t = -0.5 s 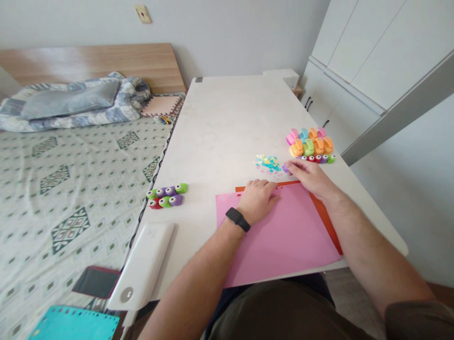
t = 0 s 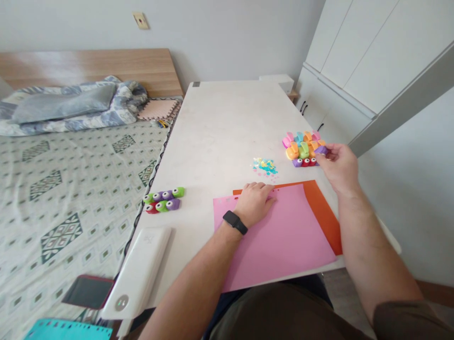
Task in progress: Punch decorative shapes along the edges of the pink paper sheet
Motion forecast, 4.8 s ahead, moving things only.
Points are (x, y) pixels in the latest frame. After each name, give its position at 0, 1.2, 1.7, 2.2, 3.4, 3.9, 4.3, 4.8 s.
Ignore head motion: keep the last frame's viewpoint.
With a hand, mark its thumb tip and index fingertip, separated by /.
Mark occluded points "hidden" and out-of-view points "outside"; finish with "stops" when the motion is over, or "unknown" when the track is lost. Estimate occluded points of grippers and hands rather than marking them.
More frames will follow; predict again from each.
small purple craft punch: (321, 151) (334, 160) (332, 160) (331, 159) (331, 160) stops
right hand: (317, 155)/(324, 146) (332, 163)/(335, 156) (330, 164)/(332, 155) (328, 164)/(331, 155) (327, 165)/(327, 156) (294, 156)/(299, 142) (191, 196)/(186, 184) (174, 195)/(178, 191)

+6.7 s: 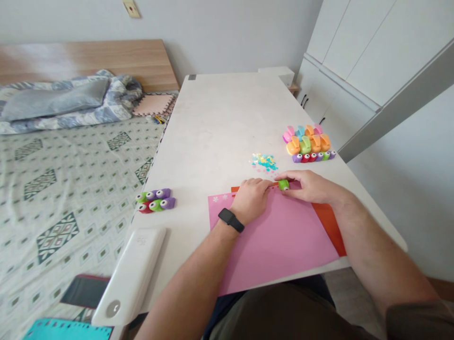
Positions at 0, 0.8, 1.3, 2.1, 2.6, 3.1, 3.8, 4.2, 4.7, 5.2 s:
small green craft punch: (283, 184) (284, 185) (285, 185) (286, 185) (287, 185) (288, 184) (289, 183) (295, 168) (310, 161) (304, 167)
left hand: (269, 189)/(275, 187) (270, 189)/(276, 187) (269, 189)/(275, 187) (289, 201)/(277, 182) (295, 197)/(282, 185) (295, 197)/(283, 186) (288, 198)/(280, 180) (277, 193)/(275, 181) (275, 196)/(274, 184) (275, 197)/(274, 185)
right hand: (283, 192)/(274, 180) (285, 193)/(276, 183) (285, 193)/(277, 184) (286, 192)/(279, 187) (287, 192)/(284, 189) (288, 192)/(285, 189) (285, 191)/(278, 184) (288, 175)/(285, 166) (304, 167)/(306, 157) (307, 168)/(303, 162)

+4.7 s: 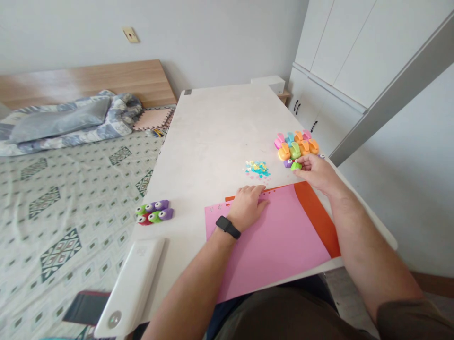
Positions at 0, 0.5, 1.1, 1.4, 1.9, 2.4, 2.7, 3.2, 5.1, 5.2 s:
small purple craft punch: (166, 214) (166, 214) (166, 214) (166, 214) (166, 214) (166, 214) (166, 214) (166, 214) (185, 188) (209, 178)
right hand: (293, 171)/(295, 162) (297, 173)/(294, 167) (292, 172)/(292, 168) (294, 173)/(291, 169) (288, 178)/(282, 180) (287, 175)/(279, 170) (277, 182)/(268, 181) (273, 183)/(263, 181) (176, 194)/(181, 187) (201, 182)/(208, 176)

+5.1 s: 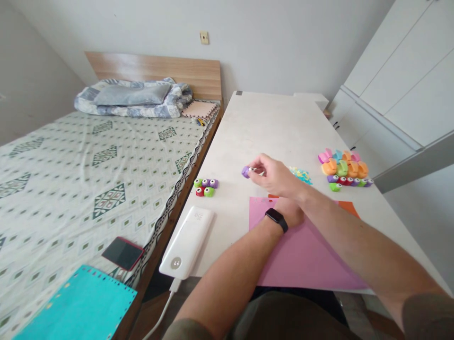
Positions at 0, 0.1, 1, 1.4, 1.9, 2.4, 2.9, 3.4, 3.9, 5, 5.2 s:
small purple craft punch: (247, 172) (271, 169) (327, 195) (329, 195) (328, 196) (328, 198) (327, 199) stops
right hand: (248, 174)/(250, 170) (272, 170)/(275, 166) (329, 201)/(319, 187) (332, 202)/(320, 187) (330, 201)/(320, 187) (332, 206)/(319, 193) (330, 205)/(318, 191) (329, 205)/(321, 197) stops

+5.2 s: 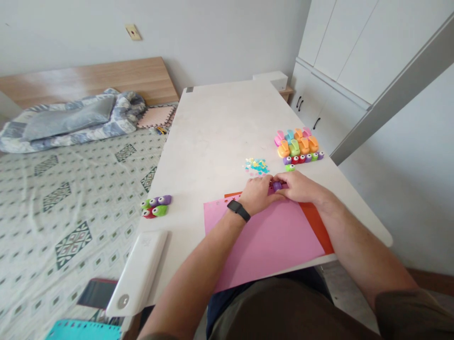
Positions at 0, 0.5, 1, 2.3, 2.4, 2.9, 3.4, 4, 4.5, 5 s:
small purple craft punch: (277, 185) (278, 186) (277, 185) (272, 175) (272, 175) (292, 154) (301, 167) stops
left hand: (286, 195)/(275, 185) (286, 195)/(275, 187) (273, 197)/(268, 184) (270, 197)/(268, 177) (269, 197)/(267, 178) (268, 198)/(266, 186) stops
right hand: (278, 193)/(274, 189) (278, 194)/(276, 189) (277, 193)/(273, 188) (273, 170)/(269, 175) (273, 170)/(269, 175) (291, 157)/(290, 151) (301, 171)/(300, 164) (298, 169)/(298, 165) (298, 171)/(298, 166) (290, 170)/(296, 166)

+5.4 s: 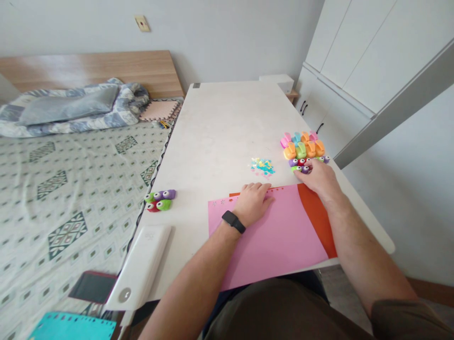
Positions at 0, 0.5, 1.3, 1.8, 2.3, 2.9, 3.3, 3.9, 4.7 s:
small green craft punch: (164, 204) (164, 204) (164, 204) (164, 204) (164, 204) (161, 204) (234, 173) (285, 180) (285, 184)
left hand: (273, 199)/(271, 188) (273, 199)/(271, 188) (273, 199)/(270, 189) (273, 201)/(270, 191) (270, 199)/(271, 194) (270, 201)/(269, 196) (269, 196)/(269, 195) (267, 191)/(268, 192) (266, 190)/(267, 193)
right hand: (296, 171)/(303, 168) (299, 176)/(305, 165) (302, 174)/(306, 165) (283, 163)/(286, 152) (173, 207)/(167, 198) (154, 211)/(156, 208) (230, 177)/(235, 169) (284, 189)/(277, 175) (286, 193)/(275, 181)

